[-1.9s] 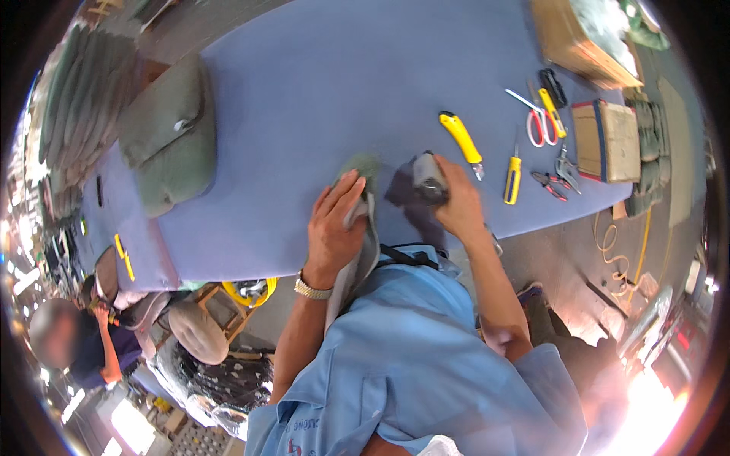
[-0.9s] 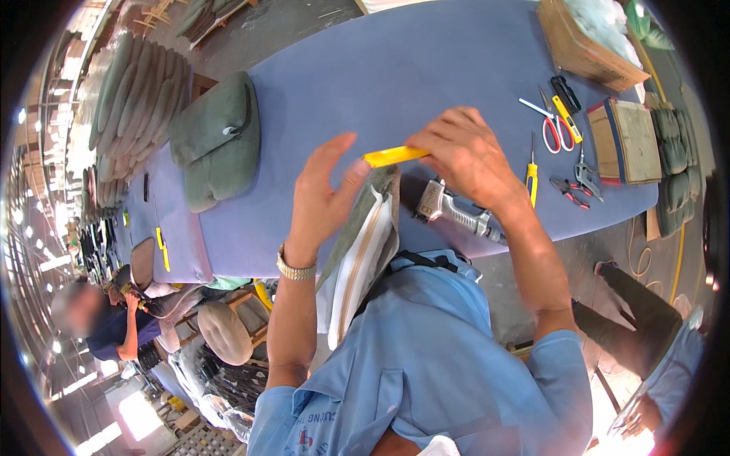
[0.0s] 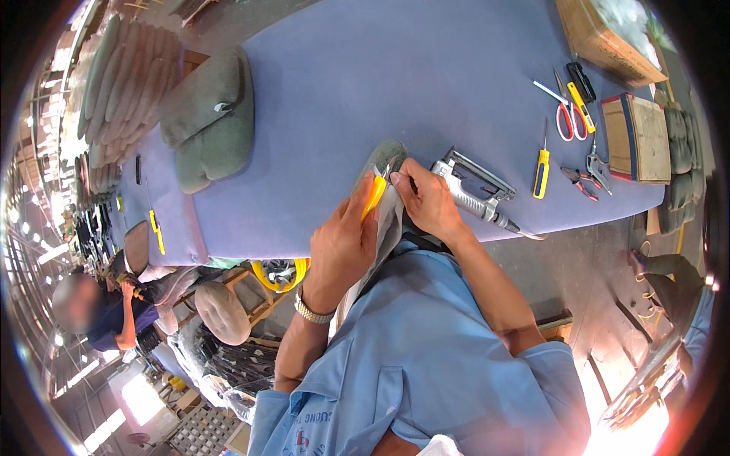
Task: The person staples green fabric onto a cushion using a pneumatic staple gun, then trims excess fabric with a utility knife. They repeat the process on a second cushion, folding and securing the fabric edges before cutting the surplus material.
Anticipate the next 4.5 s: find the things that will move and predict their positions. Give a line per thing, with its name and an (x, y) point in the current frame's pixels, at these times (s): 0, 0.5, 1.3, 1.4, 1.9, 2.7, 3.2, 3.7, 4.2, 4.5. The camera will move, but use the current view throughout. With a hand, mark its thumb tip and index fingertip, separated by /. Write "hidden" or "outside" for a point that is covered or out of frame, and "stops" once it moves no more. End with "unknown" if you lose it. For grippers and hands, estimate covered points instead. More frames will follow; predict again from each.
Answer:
yellow utility knife: (374, 195) (373, 197) (373, 200) (371, 204) (368, 210) (374, 202) (373, 209) (361, 224) stops
left hand: (373, 214)/(367, 177) (371, 221)/(368, 179) (372, 223)/(365, 185) (373, 227)/(365, 188) (377, 232)/(367, 194) (378, 227)/(369, 188) (374, 229)/(372, 190) (368, 241)/(362, 202) stops
right hand: (394, 177)/(405, 183) (400, 177)/(409, 184) (401, 178)/(410, 183) (402, 178)/(411, 184) (405, 178)/(414, 185) (404, 176)/(413, 184) (405, 177)/(414, 184) (411, 176)/(415, 182) (402, 186)/(408, 175) (398, 187)/(401, 174)

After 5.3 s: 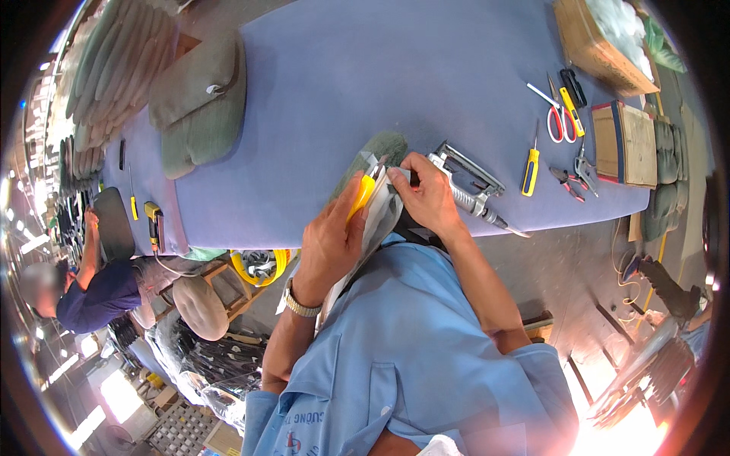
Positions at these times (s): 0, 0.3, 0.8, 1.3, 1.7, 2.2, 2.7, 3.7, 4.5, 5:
yellow utility knife: (363, 193) (370, 195) (370, 191) (373, 190) (374, 186) (386, 185) (386, 189) (366, 201) (378, 199) (386, 198)
green cushion with loose white backing: (372, 219) (376, 216) (377, 212) (379, 213) (378, 212) (385, 213) (385, 214) (379, 222) (381, 220) (387, 219)
left hand: (362, 211)/(357, 174) (364, 215)/(366, 175) (369, 212)/(365, 171) (372, 209)/(364, 170) (368, 209)/(362, 171) (368, 213)/(372, 172) (367, 220)/(373, 178) (364, 222)/(354, 182) unknown
right hand: (392, 174)/(404, 174) (397, 173)/(406, 179) (396, 172)/(405, 178) (396, 173)/(404, 178) (395, 172)/(404, 176) (402, 174)/(410, 178) (405, 176)/(410, 182) (405, 178)/(415, 180) (414, 170)/(414, 178) (411, 171)/(413, 179)

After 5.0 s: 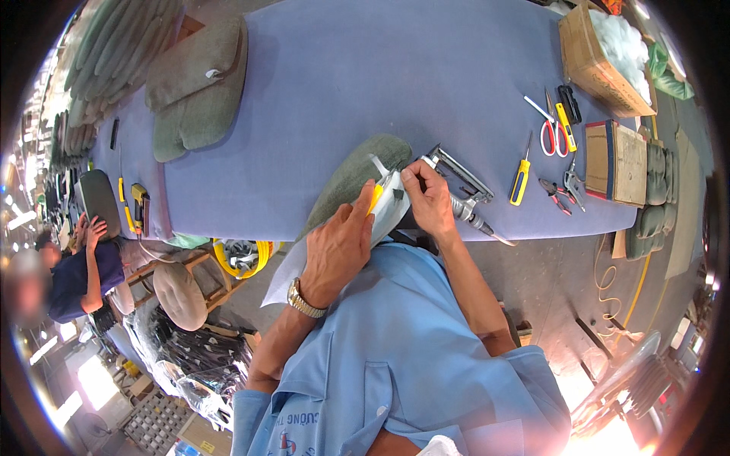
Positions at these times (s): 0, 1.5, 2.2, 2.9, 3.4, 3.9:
yellow utility knife: (375, 196) (418, 177) (492, 153) (447, 191) (374, 248) (374, 248)
green cushion with loose white backing: (375, 217) hidden (311, 229) (288, 196) (262, 195) (265, 186)
left hand: (369, 220)/(368, 181) (415, 192)/(421, 146) (333, 104)/(329, 146) (229, 241)/(252, 225) (252, 226)/(235, 215) (261, 230)/(245, 222)
right hand: (403, 171)/(404, 179) (428, 177)/(413, 161) (489, 161)/(494, 149) (256, 210)/(227, 198) (238, 217)/(235, 214) (236, 221)/(242, 213)

